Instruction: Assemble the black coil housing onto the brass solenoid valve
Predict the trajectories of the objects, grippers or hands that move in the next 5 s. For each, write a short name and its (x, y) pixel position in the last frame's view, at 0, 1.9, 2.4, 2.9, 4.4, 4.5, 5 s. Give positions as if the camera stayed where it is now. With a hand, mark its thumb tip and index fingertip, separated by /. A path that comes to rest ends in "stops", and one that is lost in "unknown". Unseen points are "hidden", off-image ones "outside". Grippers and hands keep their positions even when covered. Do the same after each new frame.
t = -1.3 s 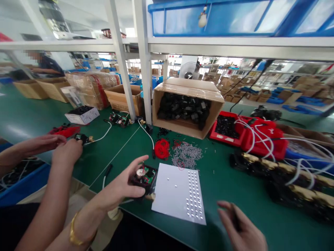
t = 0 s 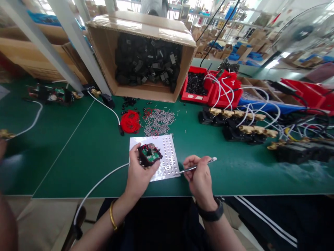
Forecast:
black metal tweezers: (197, 166) (189, 166) (202, 166) (203, 162) (179, 167) stops
right hand: (206, 156)/(185, 164) (186, 168)/(180, 161) (205, 167)/(189, 162) (206, 160)/(197, 163) (170, 163)/(169, 163) stops

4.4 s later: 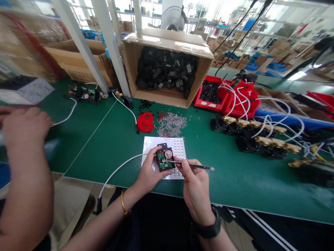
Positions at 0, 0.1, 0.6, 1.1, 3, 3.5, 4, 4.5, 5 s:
brass solenoid valve with black base and white cable: (165, 158) (165, 158) (165, 158) (165, 158) hidden hidden (165, 160) (178, 165) (176, 166)
black plastic coil housing cover: hidden hidden hidden hidden (155, 99) (222, 161) (219, 161) (191, 165) (181, 167)
black metal tweezers: (192, 165) (192, 165) (192, 165) (192, 165) (168, 95) hidden hidden hidden hidden
right hand: (184, 160)/(182, 161) (184, 161)/(182, 161) (184, 161)/(183, 162) (184, 160)/(184, 162) (161, 96)/(159, 101) (242, 174)/(233, 163) (225, 159)/(214, 148) (197, 159)/(189, 153) (184, 165)/(183, 152)

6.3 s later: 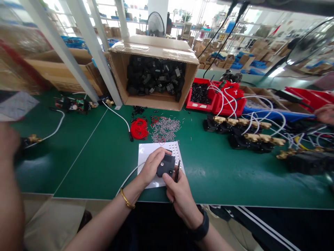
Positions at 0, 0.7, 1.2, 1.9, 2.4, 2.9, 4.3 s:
brass solenoid valve with black base and white cable: (165, 166) (164, 163) (178, 151) (170, 161) stops
black plastic coil housing cover: (166, 166) (165, 163) (177, 158) (170, 167) stops
black metal tweezers: (177, 173) (176, 174) hidden hidden (174, 127) hidden (188, 160)
left hand: (164, 152)/(170, 156) (164, 149)/(171, 155) (124, 151)/(124, 149) (166, 129)/(167, 124) unknown
right hand: (165, 173)/(168, 168) (164, 171)/(167, 166) (189, 165)/(184, 153) (179, 136)/(182, 131) (177, 134)/(177, 133) (182, 131)/(179, 131) (182, 158)/(177, 157)

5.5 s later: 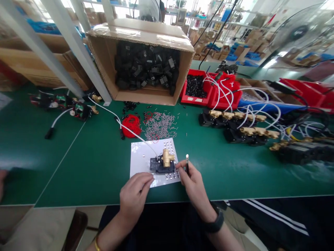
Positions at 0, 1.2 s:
left hand: (150, 180)/(153, 181) (129, 135)/(136, 134)
right hand: (182, 168)/(177, 168) (168, 175)/(168, 152)

